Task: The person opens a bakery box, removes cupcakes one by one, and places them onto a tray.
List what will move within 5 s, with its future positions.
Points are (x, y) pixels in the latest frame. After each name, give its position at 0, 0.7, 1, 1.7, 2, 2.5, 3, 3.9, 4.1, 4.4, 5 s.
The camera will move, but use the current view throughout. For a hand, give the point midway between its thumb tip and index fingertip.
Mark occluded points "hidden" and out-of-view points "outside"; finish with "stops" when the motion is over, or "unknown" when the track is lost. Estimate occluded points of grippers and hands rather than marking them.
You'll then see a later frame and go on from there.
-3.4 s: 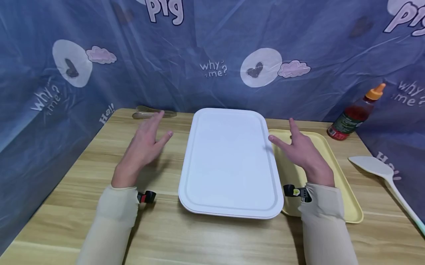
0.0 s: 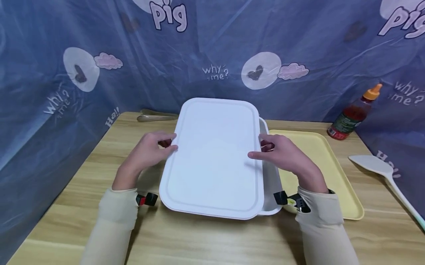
white rectangular box lid: (215, 155) (178, 158) (161, 160) (134, 165) (131, 168) (131, 170) (135, 173) (141, 172) stops
left hand: (179, 142) (141, 146) (125, 151) (102, 155) (98, 158) (103, 161) (109, 162) (116, 161) (118, 160) (125, 151) (185, 145)
right hand: (257, 147) (223, 148) (204, 152) (177, 164) (168, 159) (161, 162) (160, 163) (161, 162) (161, 158) (159, 152) (197, 117)

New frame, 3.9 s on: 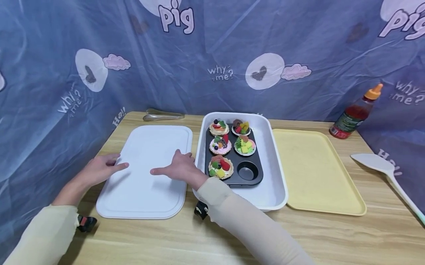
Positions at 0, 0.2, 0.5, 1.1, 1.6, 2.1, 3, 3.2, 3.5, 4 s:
left hand: (124, 159) (126, 158) (133, 149) (191, 143) (207, 147) stops
right hand: (168, 160) (168, 156) (167, 150) (204, 116) (218, 114) (219, 118) (219, 125) stops

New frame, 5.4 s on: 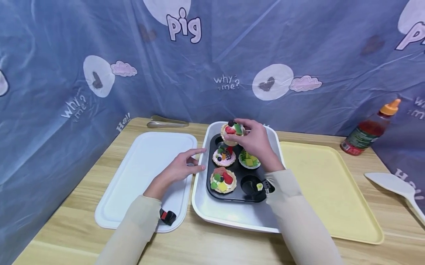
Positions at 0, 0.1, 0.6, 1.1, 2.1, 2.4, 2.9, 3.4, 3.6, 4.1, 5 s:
vanilla cupcake with white cream and berries: (232, 132) (235, 133) (244, 141) (255, 137) (300, 138) (298, 142) (295, 145) stops
right hand: (235, 128) (237, 129) (244, 136) (257, 133) (305, 133) (302, 139) (299, 141) (297, 141) (297, 142) (297, 142) (302, 140)

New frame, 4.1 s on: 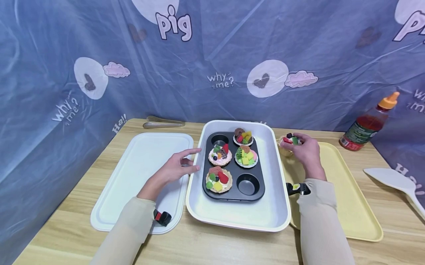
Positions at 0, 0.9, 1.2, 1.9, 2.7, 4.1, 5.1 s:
right hand: (293, 139) (298, 137) (306, 126) (248, 111) (243, 120) (244, 132) (243, 134)

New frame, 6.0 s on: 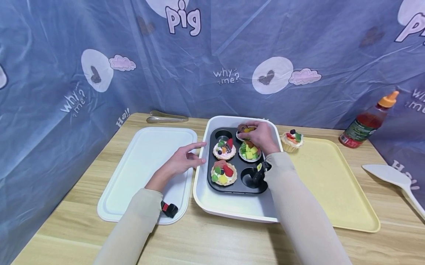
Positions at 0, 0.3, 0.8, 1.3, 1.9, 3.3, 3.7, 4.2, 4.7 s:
chocolate cupcake with fruit topping: (246, 132) (246, 132) (246, 132) (246, 132) (245, 129) (255, 127) (258, 128) (263, 131) (274, 128)
right hand: (246, 130) (246, 130) (246, 131) (246, 130) (246, 126) (256, 121) (260, 123) (264, 126) (276, 120)

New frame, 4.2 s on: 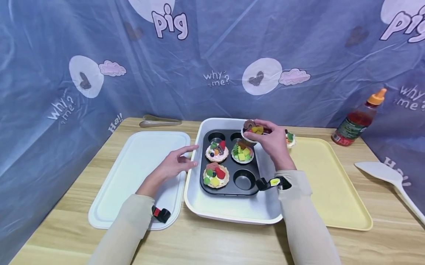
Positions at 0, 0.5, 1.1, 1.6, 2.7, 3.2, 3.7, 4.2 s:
chocolate cupcake with fruit topping: (253, 132) (264, 128) (300, 128) (310, 133) (315, 143) stops
right hand: (255, 127) (265, 121) (305, 121) (316, 126) (320, 136) (320, 138) (322, 137) (327, 132)

